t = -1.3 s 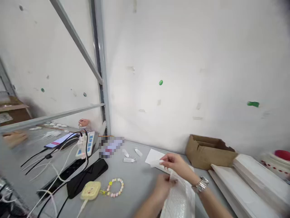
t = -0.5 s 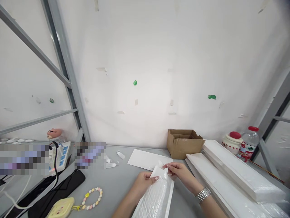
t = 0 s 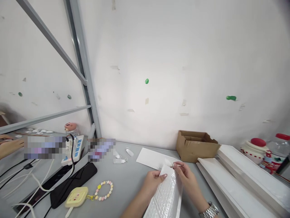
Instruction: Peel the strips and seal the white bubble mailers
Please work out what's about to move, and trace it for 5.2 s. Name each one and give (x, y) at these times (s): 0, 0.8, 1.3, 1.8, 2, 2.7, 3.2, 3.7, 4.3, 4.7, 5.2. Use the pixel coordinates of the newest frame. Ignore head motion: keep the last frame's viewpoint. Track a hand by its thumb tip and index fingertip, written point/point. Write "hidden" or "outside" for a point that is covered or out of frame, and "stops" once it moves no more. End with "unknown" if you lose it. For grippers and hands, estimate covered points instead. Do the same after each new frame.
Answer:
white bubble mailer: (165, 195) (166, 197) (163, 195) (166, 196) (167, 198) (194, 199) (246, 191) (237, 185) stops
white bubble mailer: (155, 159) (155, 159) (155, 159) (155, 159) (155, 159) (155, 159) (155, 159) (155, 159) (162, 155) (174, 177) (172, 181)
left hand: (169, 175)/(170, 177) (170, 176)/(171, 180) (165, 170)/(167, 174) (171, 180)/(169, 177) (172, 183)/(170, 180) (161, 162)/(165, 172) (156, 164)/(159, 164) (154, 164)/(156, 162) (156, 169)/(151, 154) (173, 179)/(170, 170) unknown
right hand: (176, 165)/(174, 164) (169, 171)/(170, 174) (172, 168)/(173, 169) (174, 170)/(173, 174) (175, 171)/(170, 172) (220, 184)/(219, 185) outside/(267, 212) (235, 213)/(217, 192) (173, 157)/(170, 160) (169, 152)/(167, 159) (118, 165)/(120, 159)

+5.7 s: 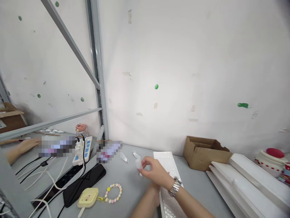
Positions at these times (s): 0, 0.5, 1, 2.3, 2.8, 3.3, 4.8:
white bubble mailer: (181, 192) (179, 196) (184, 205) (179, 203) (179, 199) hidden (180, 206)
small white plastic tube: (139, 165) (195, 175) (195, 185) hidden hidden hidden hidden
small white plastic tube: (136, 156) (136, 156) (136, 156) (136, 156) (136, 154) (143, 156) (167, 164)
right hand: (140, 169)/(141, 168) (193, 173)/(191, 171) (192, 176)/(195, 190) (186, 177)/(189, 191) (140, 157)/(137, 154) (148, 159)/(143, 150) (162, 158)/(160, 155)

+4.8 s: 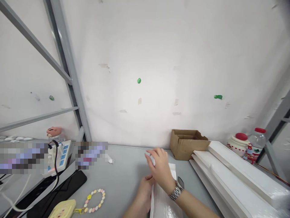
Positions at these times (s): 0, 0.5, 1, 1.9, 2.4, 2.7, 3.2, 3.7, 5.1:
white bubble mailer: (164, 200) (164, 196) (164, 193) (166, 201) (165, 200) (163, 195) (163, 194) (159, 198) (186, 168)
small white plastic tube: (109, 159) (109, 158) (123, 156) (173, 178) hidden hidden hidden hidden hidden
right hand: (147, 155)/(145, 152) (109, 165)/(109, 164) (125, 161)/(125, 155) (171, 170)/(173, 174) (167, 174)/(172, 186) (171, 172)/(170, 174) (169, 173)/(165, 175) (167, 182)/(162, 177) (176, 178)/(170, 160)

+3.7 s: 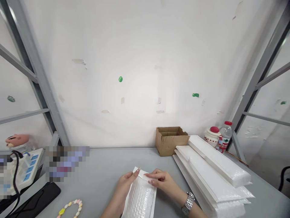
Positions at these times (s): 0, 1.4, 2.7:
white bubble mailer: (140, 197) (167, 164) (147, 158)
right hand: (149, 180)/(145, 175) (156, 175)/(152, 158) (141, 164)/(145, 148)

